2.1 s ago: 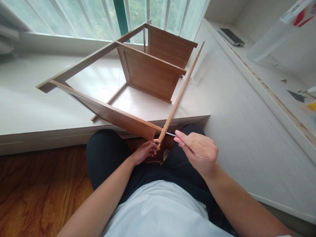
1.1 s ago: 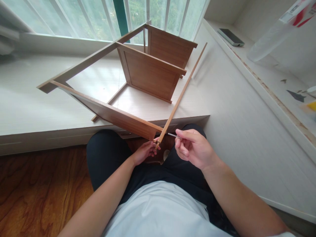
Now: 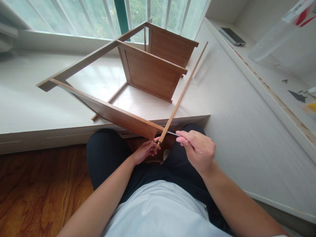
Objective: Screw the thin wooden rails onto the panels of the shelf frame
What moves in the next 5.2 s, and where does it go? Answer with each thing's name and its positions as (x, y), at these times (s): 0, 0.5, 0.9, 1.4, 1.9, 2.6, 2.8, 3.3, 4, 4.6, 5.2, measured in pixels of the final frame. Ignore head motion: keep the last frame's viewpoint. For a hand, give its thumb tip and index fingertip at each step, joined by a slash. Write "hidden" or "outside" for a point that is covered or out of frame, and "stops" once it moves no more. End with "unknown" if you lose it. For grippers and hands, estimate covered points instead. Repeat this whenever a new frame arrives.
right hand: (178, 140)/(175, 134) (177, 141)/(174, 133) (176, 141)/(174, 131) (174, 144)/(172, 132) (175, 141)/(173, 140) (177, 133)/(172, 146) (177, 131)/(172, 144) (179, 137)/(175, 143) (179, 129)/(177, 148) (179, 128)/(186, 147) (178, 130)/(192, 147)

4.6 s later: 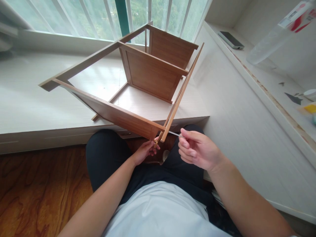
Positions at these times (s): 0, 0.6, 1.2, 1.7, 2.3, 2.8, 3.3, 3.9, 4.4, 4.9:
thin wooden rail: (184, 91) (183, 91) (183, 91) (184, 91) (183, 90) (183, 91) (183, 90) (184, 90) (183, 91) (178, 95)
small metal screwdriver: (176, 134) (175, 134) (175, 134) (176, 133) (176, 135) (176, 134) (175, 134) (176, 134) (184, 129) (169, 139)
right hand: (180, 129)/(187, 147) (179, 131)/(192, 147) (179, 131)/(193, 146) (181, 131)/(193, 146) (181, 137)/(182, 150) (178, 133)/(194, 146) (182, 129)/(190, 147) (181, 133)/(190, 145) (187, 129)/(193, 141) (172, 139)/(171, 144)

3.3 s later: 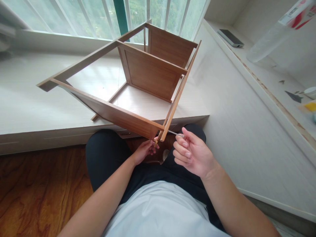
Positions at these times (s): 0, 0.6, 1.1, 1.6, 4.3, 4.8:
thin wooden rail: (182, 90) (183, 89) (182, 90) (177, 95) hidden hidden
small metal screwdriver: (175, 134) (176, 134) (183, 128) (169, 138) hidden outside
right hand: (182, 129)/(189, 147) (180, 132)/(190, 144) (187, 128)/(193, 140) (172, 138)/(171, 144) (270, 81)/(268, 82) outside/(315, 63)

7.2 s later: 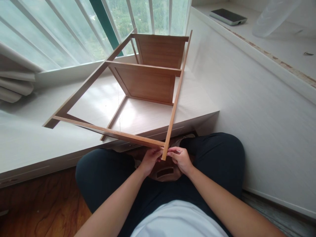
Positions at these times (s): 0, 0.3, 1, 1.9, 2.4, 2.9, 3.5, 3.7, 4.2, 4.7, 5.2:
left hand: (165, 151)/(165, 152) (165, 151)/(165, 152) (165, 154)/(165, 154) (181, 159)/(178, 160) (179, 156)/(179, 157) (179, 153)/(178, 155) (174, 152)/(172, 154) stops
right hand: (167, 153)/(167, 151) (168, 151)/(169, 151) (167, 151)/(168, 152) (178, 148)/(174, 148) (178, 150)/(175, 150) (179, 151)/(175, 150) (176, 153)/(173, 150) (176, 152)/(173, 150) (176, 152)/(174, 149) (175, 152)/(173, 148) (177, 149)/(176, 156)

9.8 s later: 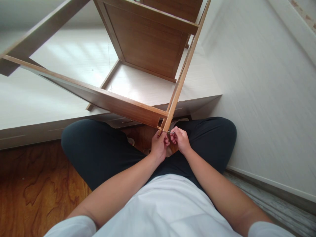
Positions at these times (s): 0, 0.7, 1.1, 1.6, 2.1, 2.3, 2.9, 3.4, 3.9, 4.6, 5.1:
right hand: (175, 127)/(171, 134) (172, 131)/(171, 134) (174, 127)/(171, 136) (173, 130)/(171, 135) (168, 136)/(170, 135) (169, 135)/(170, 135) (171, 133)/(170, 133) (173, 131)/(171, 133) stops

